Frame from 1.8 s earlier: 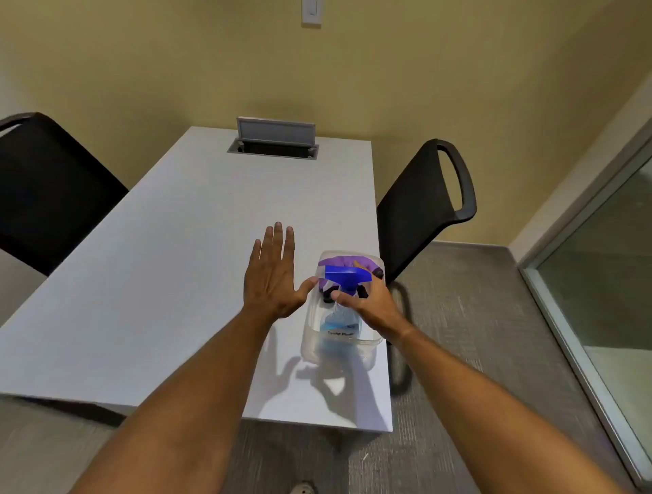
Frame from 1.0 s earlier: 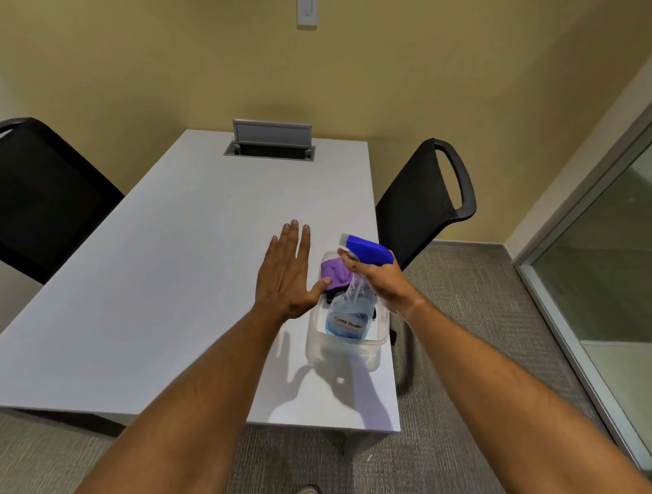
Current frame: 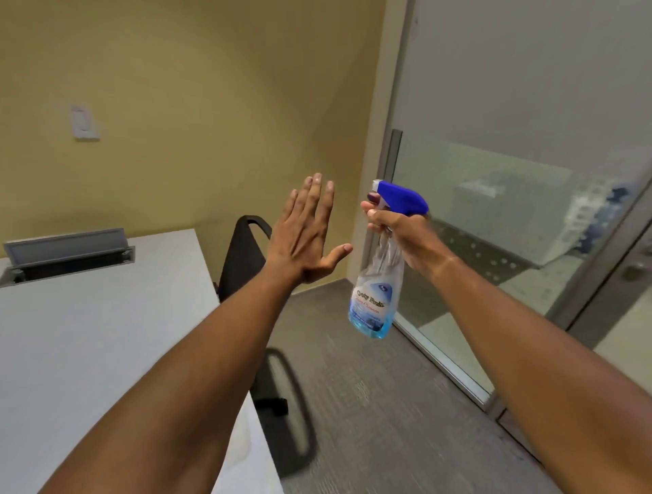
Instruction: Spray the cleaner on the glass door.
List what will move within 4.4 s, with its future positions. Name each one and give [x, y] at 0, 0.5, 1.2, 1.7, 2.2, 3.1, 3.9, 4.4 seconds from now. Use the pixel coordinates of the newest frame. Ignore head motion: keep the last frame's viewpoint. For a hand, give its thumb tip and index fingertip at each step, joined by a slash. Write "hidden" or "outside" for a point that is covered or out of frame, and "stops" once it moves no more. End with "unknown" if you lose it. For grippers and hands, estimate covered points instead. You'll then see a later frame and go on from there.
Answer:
clear spray bottle with blue trigger head: [382, 270] [615, 264] outside outside outside outside outside outside
left hand: [350, 241]/[325, 182] [596, 216]/[576, 143] outside outside outside outside outside outside
right hand: [369, 216]/[370, 199] [625, 186]/[636, 174] outside outside outside outside outside outside

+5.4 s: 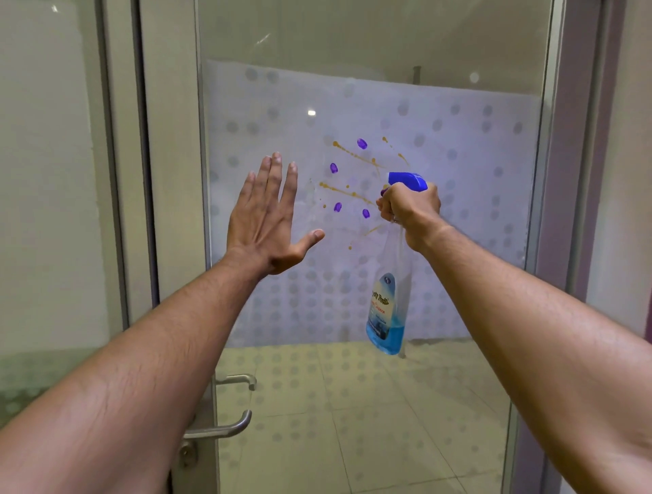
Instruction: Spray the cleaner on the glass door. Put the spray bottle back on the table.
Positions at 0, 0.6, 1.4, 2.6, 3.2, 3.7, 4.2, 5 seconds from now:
clear spray bottle with blue trigger head: [392, 271] [335, 302] outside hidden hidden hidden hidden hidden
left hand: [320, 226]/[287, 162] [263, 258]/[219, 176] outside unknown
right hand: [389, 201]/[403, 189] [326, 226]/[331, 211] outside unknown

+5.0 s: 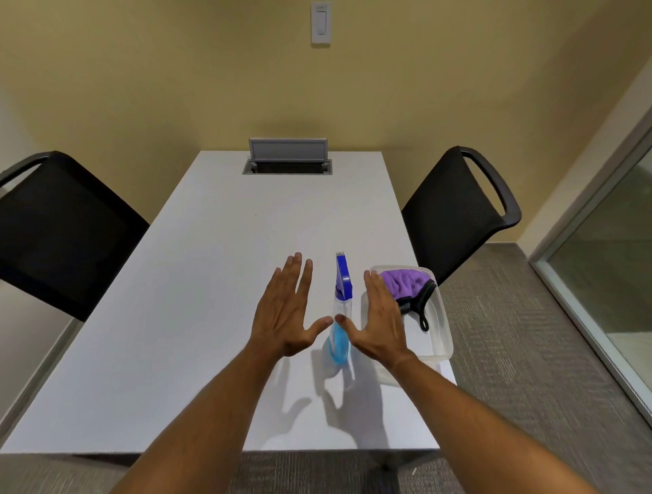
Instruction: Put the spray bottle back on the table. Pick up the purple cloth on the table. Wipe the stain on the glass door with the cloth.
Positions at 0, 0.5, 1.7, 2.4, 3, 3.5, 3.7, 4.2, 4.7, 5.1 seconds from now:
purple cloth with black trim: [407, 288] [407, 288] [396, 292] [399, 290] [445, 275] [636, 323] outside outside outside outside
left hand: [333, 315]/[308, 260] [395, 372]/[361, 320] [390, 287]/[384, 279] [387, 286]/[384, 281] [442, 269]/[435, 256] outside outside outside outside outside
right hand: [337, 314]/[366, 273] [401, 335]/[421, 287] [422, 280]/[422, 278] [420, 277]/[421, 272] [485, 267]/[490, 261] outside outside outside outside outside

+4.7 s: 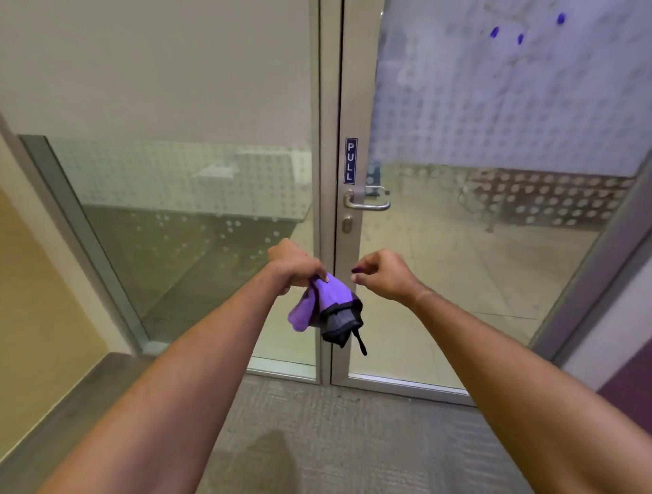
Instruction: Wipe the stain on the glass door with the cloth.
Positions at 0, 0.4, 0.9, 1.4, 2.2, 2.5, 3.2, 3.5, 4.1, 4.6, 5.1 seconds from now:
purple cloth with black trim: [328, 307] [376, 264] [421, 221] [441, 205] [456, 198] [461, 195] [492, 155] [514, 123] [541, 51] outside outside
left hand: [334, 274]/[320, 272] [374, 239]/[367, 238] [407, 200]/[405, 201] [428, 177]/[448, 176] [449, 163]/[448, 163] [457, 158]/[455, 158] [498, 114]/[496, 116] [517, 89]/[515, 91] [555, 5]/[555, 3] outside outside
right hand: [355, 276]/[354, 273] [382, 248]/[388, 248] [433, 195]/[427, 195] [447, 174]/[444, 173] [466, 168]/[469, 171] [484, 168]/[481, 166] [492, 159]/[507, 141] [489, 145]/[519, 118] [490, 62]/[547, 32] outside outside

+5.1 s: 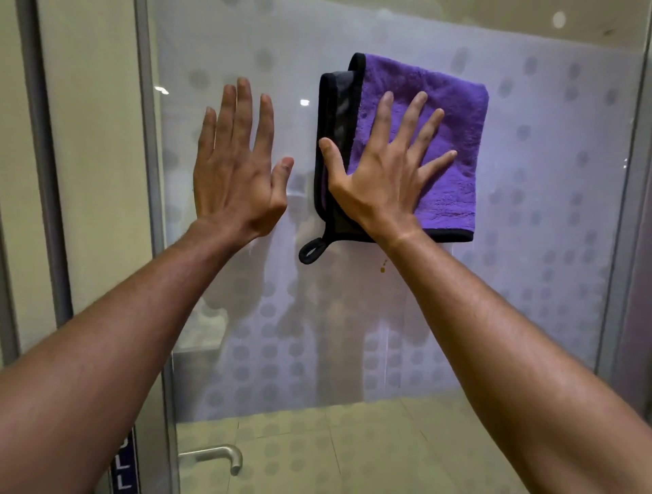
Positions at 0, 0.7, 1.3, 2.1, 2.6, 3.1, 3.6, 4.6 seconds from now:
purple cloth with black trim: [401, 151] [408, 150] [425, 154] [421, 180] [387, 170] [441, 192] [461, 183] [493, 189]
left hand: [285, 157]/[258, 90] [287, 155]/[259, 89] [290, 162]/[259, 92] [290, 167]/[262, 99] [279, 176]/[247, 106] stops
right hand: [331, 138]/[393, 95] [349, 124]/[374, 86] [374, 130]/[383, 95] [363, 192]/[355, 160] [341, 193]/[321, 157] [390, 219]/[405, 178] [416, 210]/[411, 154] [447, 199]/[469, 147]

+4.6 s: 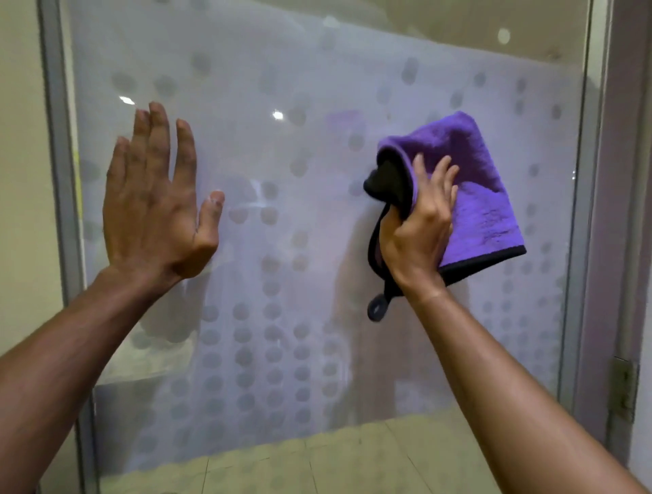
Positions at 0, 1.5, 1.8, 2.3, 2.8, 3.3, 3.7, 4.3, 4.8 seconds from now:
purple cloth with black trim: [446, 202] [364, 154] [371, 166] [364, 174] [361, 175] [363, 176] [367, 181] [374, 174] [383, 184]
right hand: [401, 212]/[421, 159] [335, 185]/[324, 143] [336, 193]/[334, 135] [299, 190]/[312, 137] [281, 191]/[304, 131] [281, 192]/[300, 134] [295, 205]/[301, 171] [305, 189]/[316, 157] [338, 162]/[377, 114]

